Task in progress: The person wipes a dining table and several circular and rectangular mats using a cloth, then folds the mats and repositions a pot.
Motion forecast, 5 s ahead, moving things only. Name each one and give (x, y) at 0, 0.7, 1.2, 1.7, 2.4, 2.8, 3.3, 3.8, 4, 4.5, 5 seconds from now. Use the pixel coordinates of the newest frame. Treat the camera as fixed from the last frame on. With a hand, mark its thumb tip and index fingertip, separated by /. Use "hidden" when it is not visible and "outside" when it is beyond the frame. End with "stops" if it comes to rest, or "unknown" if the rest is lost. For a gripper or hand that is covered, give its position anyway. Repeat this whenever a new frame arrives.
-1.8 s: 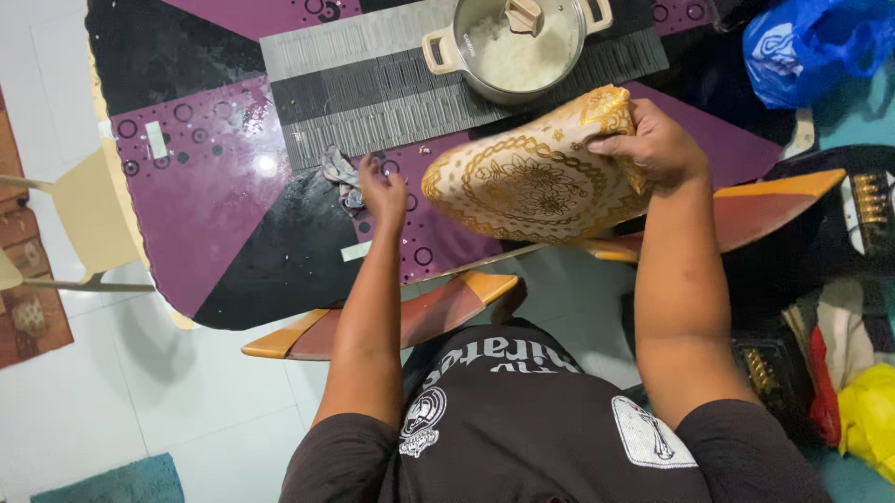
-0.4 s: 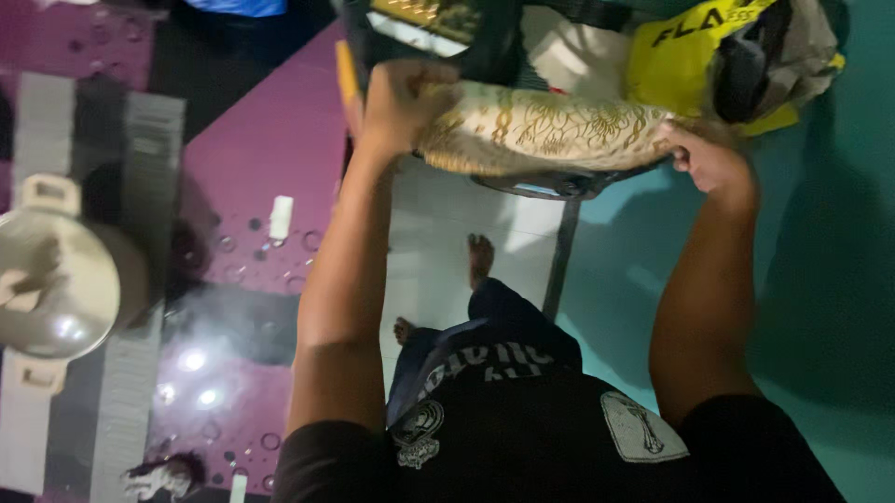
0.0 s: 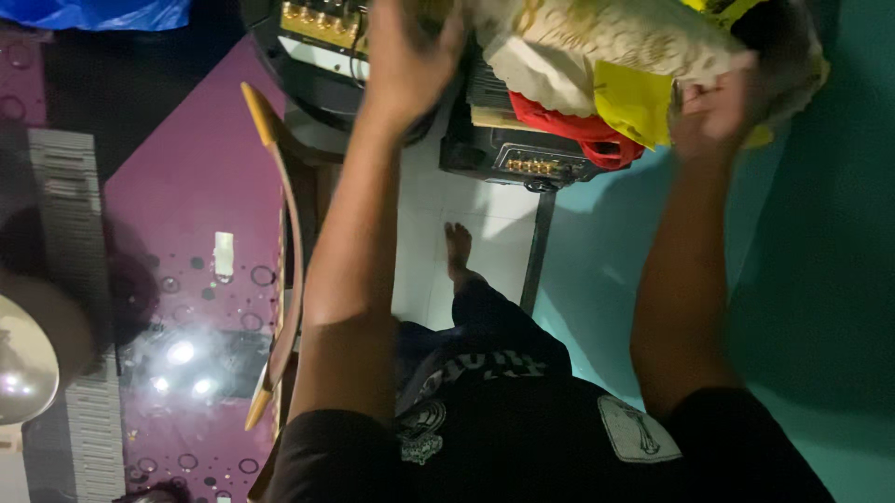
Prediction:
round gold-patterned mat: (613, 34) (669, 51) stops
grey-white wiping cloth: (103, 497) (103, 497) (103, 497) (103, 497) outside outside (179, 67) outside outside outside outside
left hand: (467, 24)/outside (494, 150)/(501, 126) (338, 239)/(321, 210) (236, 325)/(206, 318) (186, 343)/(171, 352) (168, 327)/(130, 324) (319, 76)/(278, 38) (361, 32)/(344, 1) (354, 22)/(338, 8) (343, 37)/(333, 24) (339, 17)/(329, 9)
right hand: (736, 67)/(727, 56) (583, 120)/(593, 95) (347, 193)/(322, 183) (220, 352)/(202, 352) (220, 331)/(191, 324) (236, 261)/(218, 251) (336, 50)/(319, 20) outside outside outside (334, 18)/outside

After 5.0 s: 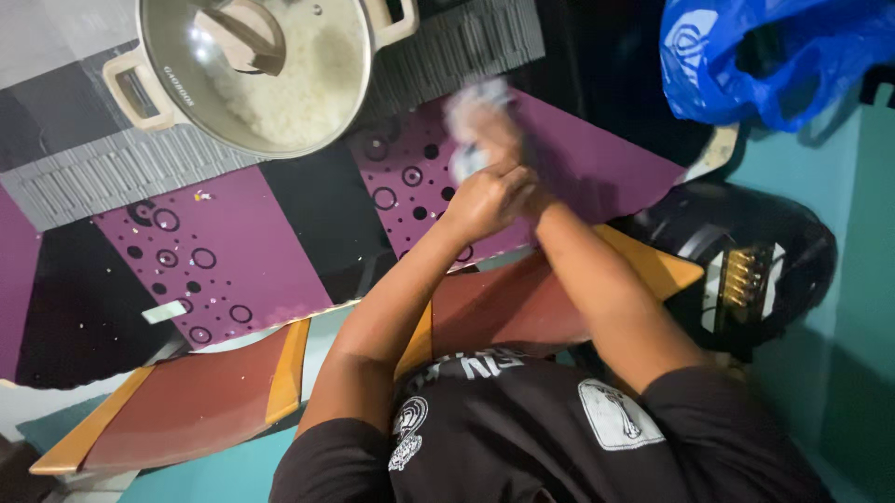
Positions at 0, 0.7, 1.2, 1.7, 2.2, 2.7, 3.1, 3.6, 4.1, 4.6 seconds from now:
grey-white wiping cloth: (480, 123) (451, 151) (529, 113) (645, 159) (448, 225) (502, 195) (300, 198) (295, 236) (415, 252) (237, 259)
left hand: (528, 193)/(527, 180) (524, 195)/(525, 186) (475, 200)/(474, 195) (472, 226)/(475, 216) (423, 248)/(423, 242) (322, 276)/(317, 271) (253, 284)/(252, 278) (229, 281)/(229, 272) (259, 287)/(261, 277) (194, 297)/(193, 286)
right hand: (513, 145)/(518, 107) (495, 136)/(497, 95) (516, 123)/(528, 87) (635, 165)/(648, 123) (443, 234)/(447, 211) (518, 182)/(520, 142) (342, 191)/(329, 157) (363, 192)/(339, 165) (458, 251)/(446, 209) (293, 267)/(272, 249)

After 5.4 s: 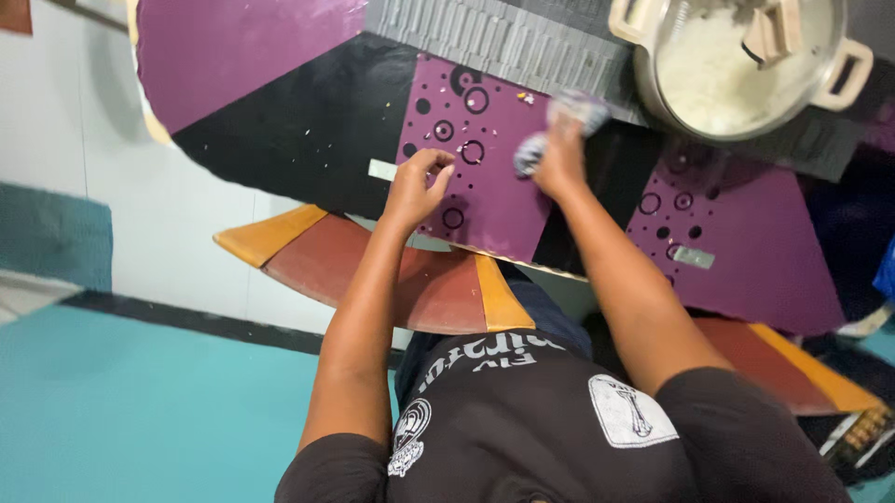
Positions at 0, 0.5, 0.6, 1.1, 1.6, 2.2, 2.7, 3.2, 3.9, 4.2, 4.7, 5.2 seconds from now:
grey-white wiping cloth: (562, 130) (524, 125) (550, 150) (455, 119) (521, 220) (371, 161) (542, 159) (375, 115) (386, 107) (554, 137) (502, 124) (502, 124)
grey striped rectangular placemat: (496, 35) (496, 35) (496, 35) (496, 35) (496, 35) (496, 35) (496, 35) (496, 35) (496, 35) (496, 35) (496, 35) outside
left hand: (450, 170)/(451, 160) (422, 161)/(421, 150) (418, 159)/(416, 149) (413, 167)/(413, 154) (401, 180)/(403, 164) (394, 177)/(394, 160) (356, 165)/(355, 147) (348, 166)/(351, 148) (384, 168)/(387, 152) (406, 156)/(410, 141) (442, 72)/(408, 42) (441, 50)/(432, 35)
right hand: (543, 164)/(558, 111) (542, 161)/(549, 98) (562, 185)/(569, 127) (479, 150)/(474, 101) (549, 237)/(562, 202) (406, 182)/(408, 150) (545, 183)/(571, 152) (441, 148)/(435, 111) (451, 142)/(440, 110) (537, 152)/(537, 132) (545, 131)/(558, 109) (591, 107)/(584, 108)

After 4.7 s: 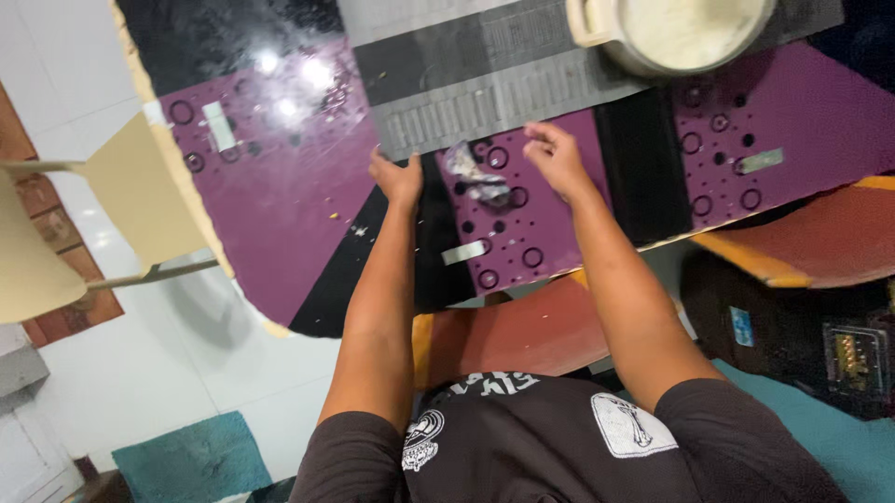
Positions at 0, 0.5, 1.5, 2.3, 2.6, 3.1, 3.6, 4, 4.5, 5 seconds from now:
grey-white wiping cloth: (477, 175) (477, 175) (477, 175) (477, 175) (477, 175) (487, 165) (493, 159) (536, 138) (481, 141) (522, 155)
grey striped rectangular placemat: (468, 67) (455, 60) (552, 36) (554, 87) (551, 90) (516, 111) (343, 179) (378, 136) (383, 147) (420, 98)
left hand: (414, 155)/(375, 147) (404, 140)/(391, 132) (381, 168)/(359, 164) (442, 154)/(432, 160) (475, 142)/(387, 69) (435, 123)/(385, 53) (363, 124)/(352, 84) (354, 132)/(343, 124) (374, 103)/(365, 101) (304, 65)/(273, 71)
right hand: (526, 154)/(527, 130) (556, 111)/(551, 113) (578, 36)/(569, 32) (630, 116)/(594, 92) (688, 34)/(655, 23) outside (501, 175)/(486, 144) (531, 139)/(531, 105) (493, 158)/(466, 115) (507, 158)/(509, 126)

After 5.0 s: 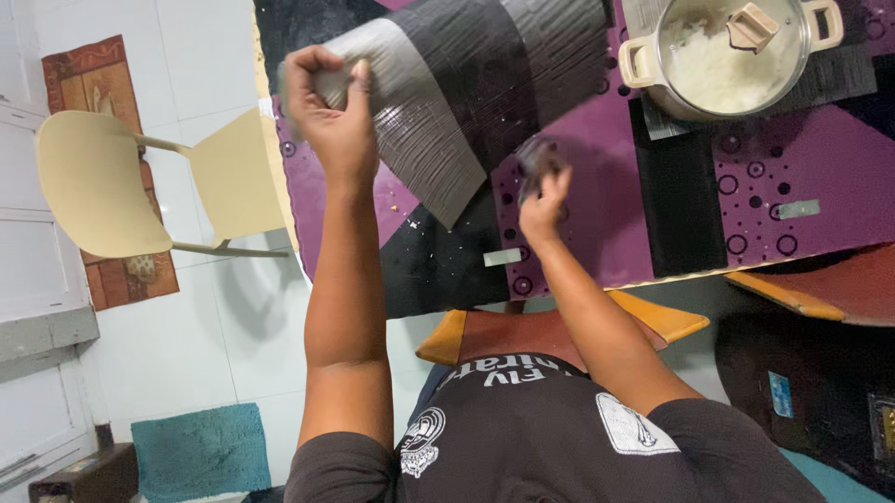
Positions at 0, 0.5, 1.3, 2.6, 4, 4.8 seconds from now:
grey-white wiping cloth: (537, 165) (577, 142) (534, 177) (292, 293) stops
grey striped rectangular placemat: (450, 98) (435, 115) (439, 106) (798, 343) (801, 416) outside
left hand: (362, 63)/(337, 64) (340, 68)/(311, 70) (359, 69)/(336, 70) (788, 393)/outside (893, 455)/(889, 449) (873, 455)/outside
right hand: (525, 172)/(529, 143) (574, 153)/(600, 119) (542, 197)/(537, 164) (712, 341)/(774, 329) (792, 489)/(782, 448) outside

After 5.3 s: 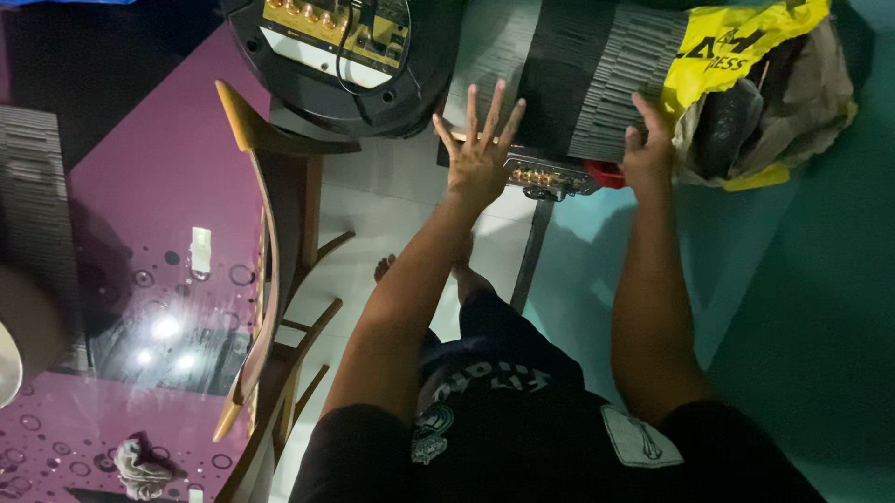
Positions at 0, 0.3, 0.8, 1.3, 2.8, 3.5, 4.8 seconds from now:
grey striped rectangular placemat: (35, 224) (35, 224) (35, 224) (35, 224) outside (106, 1) outside
rice pot with glass lid: (7, 361) (7, 361) (7, 361) (7, 361) (84, 100) (81, 88) outside
left hand: (514, 163)/(521, 104) (508, 150)/(508, 100) (499, 142)/(499, 96) (426, 187)/(423, 135) (146, 171)/(138, 177) (145, 170)/(138, 171) (164, 126)/(159, 129)
right hand: (627, 122)/(636, 95) (608, 102)/(628, 62) (561, 77)/(587, 37) (391, 101)/(373, 68) outside (130, 4)/outside outside

